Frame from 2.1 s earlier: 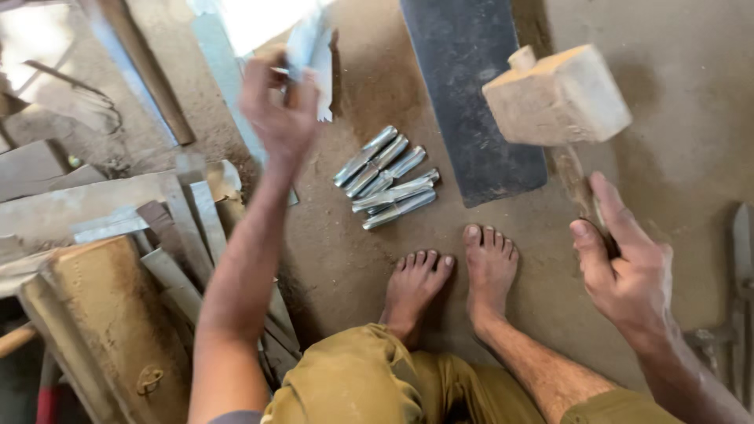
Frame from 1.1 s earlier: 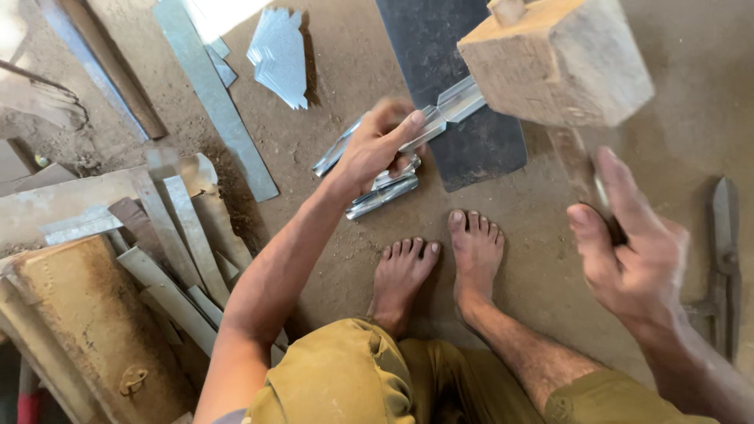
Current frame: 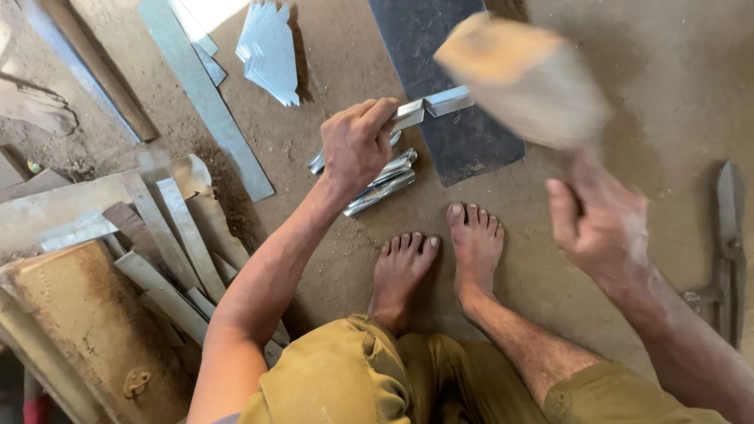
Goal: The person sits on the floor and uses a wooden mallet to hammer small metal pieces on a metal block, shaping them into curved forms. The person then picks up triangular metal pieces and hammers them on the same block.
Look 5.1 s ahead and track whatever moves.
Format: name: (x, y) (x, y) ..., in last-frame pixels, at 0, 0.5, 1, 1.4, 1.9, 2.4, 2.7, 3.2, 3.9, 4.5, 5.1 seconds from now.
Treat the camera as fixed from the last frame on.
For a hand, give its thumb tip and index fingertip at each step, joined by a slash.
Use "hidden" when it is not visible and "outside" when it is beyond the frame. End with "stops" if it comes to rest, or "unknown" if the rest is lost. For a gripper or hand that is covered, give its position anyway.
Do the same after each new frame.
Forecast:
wooden mallet: (528, 88) (486, 111) (566, 151) (475, 126) (530, 127) (551, 94) (491, 124) (472, 83) (546, 74) (537, 78) (491, 129)
curved metal piece: (422, 110) (409, 115) (417, 119) (411, 137) (423, 125) (426, 125) (416, 128) (423, 126) (424, 122) (432, 131) (419, 139)
left hand: (386, 115)/(393, 108) (381, 115)/(386, 112) (404, 126)/(403, 149) (395, 141)/(391, 162) (410, 128)/(399, 154) (403, 136)/(392, 160) (404, 131)/(395, 156) (403, 128)/(385, 138) (401, 127)/(381, 141) (419, 141)/(425, 114) (400, 154)/(405, 141)
right hand: (558, 185)/(577, 139) (539, 196)/(553, 154) (554, 205)/(569, 174) (538, 202)/(544, 164) (551, 200)/(559, 165) (567, 184)/(588, 140) (539, 194)/(552, 150) (544, 204)/(548, 146) (564, 191)/(590, 133) (564, 206)/(586, 148) (533, 212)/(548, 161)

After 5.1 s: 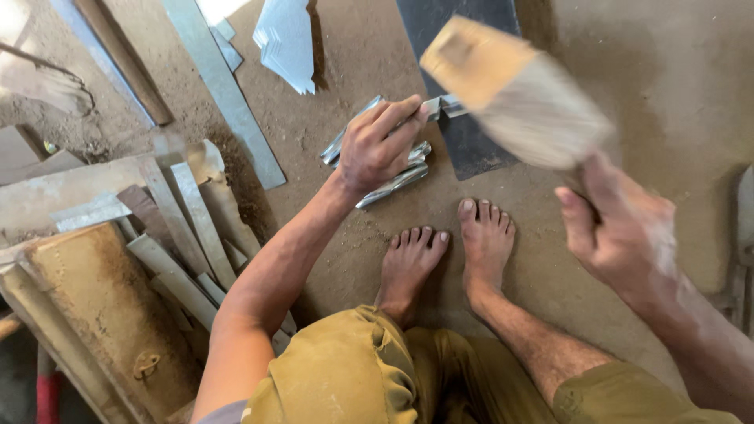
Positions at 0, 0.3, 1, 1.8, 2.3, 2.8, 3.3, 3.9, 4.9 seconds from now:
wooden mallet: (521, 98) (513, 84) (552, 100) (550, 80) (486, 106) (501, 95) (473, 102) (536, 68) (595, 131)
curved metal piece: (438, 108) (433, 108) (432, 113) (435, 126) (434, 123) (438, 126) (424, 126) (438, 112) (436, 126)
left hand: (416, 125)/(423, 110) (406, 125)/(414, 109) (406, 130)/(412, 114) (423, 142)/(418, 136) (432, 132)/(426, 126) (426, 141)/(423, 135) (422, 133)/(424, 118) (421, 127)/(420, 112) (419, 144)/(418, 126)
right hand: (562, 193)/(584, 134) (564, 190)/(579, 137) (563, 185)/(597, 136) (572, 195)/(595, 149) (544, 201)/(555, 157) (547, 192)/(562, 145) (545, 217)/(557, 166) (571, 189)/(589, 139) (622, 207)/(654, 178)

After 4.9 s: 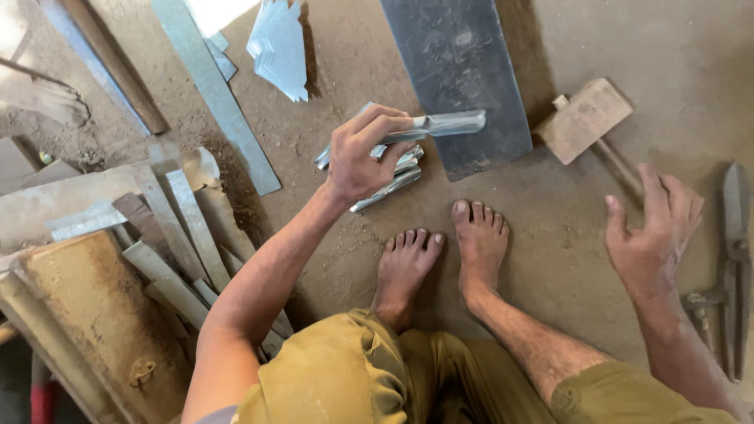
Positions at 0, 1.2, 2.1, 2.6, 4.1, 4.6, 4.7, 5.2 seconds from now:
curved metal piece: (426, 125) (571, 234) (476, 235) (591, 213) (480, 274) (652, 237) (541, 154) (492, 194)
left hand: (410, 143)/(408, 125) (452, 230)/(456, 213) (471, 257)/(457, 235) (436, 132)/(437, 134) (481, 293)/(466, 280) (464, 216)/(465, 211) (479, 242)/(483, 224) (489, 192)/(504, 167)
right hand: (614, 203)/(645, 173) (560, 220)/(550, 228) (501, 244)/(493, 230) (575, 235)/(566, 238) (504, 281)/(491, 273) (600, 195)/(575, 211) (577, 195)/(556, 208) (505, 255)/(502, 236)

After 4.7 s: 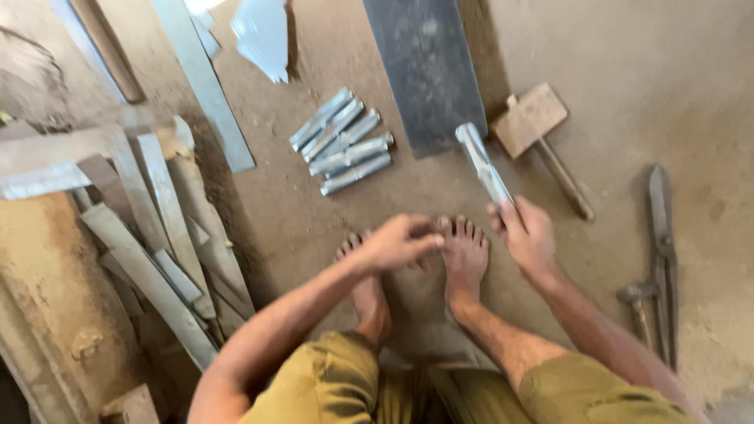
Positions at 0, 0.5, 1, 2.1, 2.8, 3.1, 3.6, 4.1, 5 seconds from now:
curved metal piece: (487, 168) (448, 199) (447, 201) (569, 184) (554, 196) (509, 186) (529, 203) (553, 206) (572, 106)
curved metal piece: hidden hidden hidden (534, 93) (513, 53) stops
curved metal piece: hidden hidden hidden hidden hidden (532, 104) (509, 71) stops
curved metal piece: hidden hidden hidden hidden hidden hidden hidden (509, 184) (517, 21)
left hand: (438, 240)/(443, 227) (445, 196)/(458, 177) (456, 218)/(449, 194) (575, 188)/(582, 110) (562, 213)/(565, 190) (514, 176)/(520, 169) (535, 221)/(546, 194) (551, 205)/(558, 187) (441, 123)/(437, 72)
right hand: (513, 202)/(498, 212) (460, 255)/(458, 240) (502, 189)/(503, 178) (583, 198)/(582, 202) (566, 207)/(563, 201) (588, 212)/(583, 209) (537, 216)/(537, 204) (573, 219)/(569, 215) (623, 143)/(654, 120)

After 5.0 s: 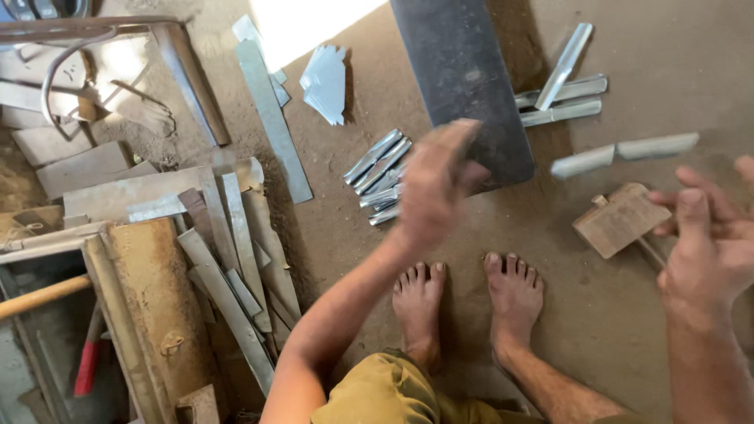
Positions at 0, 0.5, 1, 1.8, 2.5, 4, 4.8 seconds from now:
curved metal piece: (622, 153) (591, 145) stops
curved metal piece: hidden (382, 155) (479, 227) (529, 217) (504, 272) (523, 210) (521, 266)
left hand: (474, 173)/(466, 130) (393, 163)/(382, 147) (487, 213)/(464, 206) (505, 261)/(508, 253) (505, 285)/(492, 278) (509, 259)/(509, 205) (521, 286)/(527, 249)
right hand: (680, 195)/(721, 171) (545, 233)/(547, 218) (518, 268)/(504, 249) (559, 257)/(546, 263) (521, 272)/(514, 255) (543, 260)/(535, 271) (530, 282)/(537, 280)

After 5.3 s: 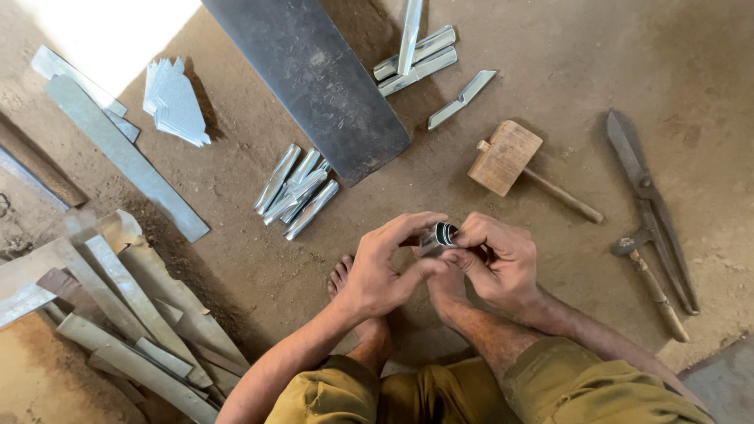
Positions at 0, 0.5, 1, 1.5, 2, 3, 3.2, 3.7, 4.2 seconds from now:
curved metal piece: (438, 239) (375, 160) (444, 251) (432, 200) (456, 226) (485, 211) (461, 161) (460, 71) (460, 71)
curved metal piece: hidden (480, 216) (451, 142) stops
curved metal piece: hidden hidden hidden (504, 217) (476, 28) stops
curved metal piece: hidden hidden hidden hidden hidden hidden (289, 194) (304, 177) (369, 217)
left hand: (442, 266)/(439, 224) (399, 185)/(360, 125) (451, 261)/(450, 236) (430, 201)/(428, 176) (481, 252)/(473, 224) (469, 243)/(477, 182) (412, 222)/(385, 149) (302, 198)/(299, 175) (366, 199)/(356, 196)
right hand: (444, 252)/(457, 249) (499, 232)/(506, 230) (457, 253)/(456, 250) (551, 233)/(553, 231) (473, 237)/(470, 235) (511, 212)/(512, 207) (515, 175)/(531, 147) (451, 209)/(450, 189) (416, 240)/(404, 228)

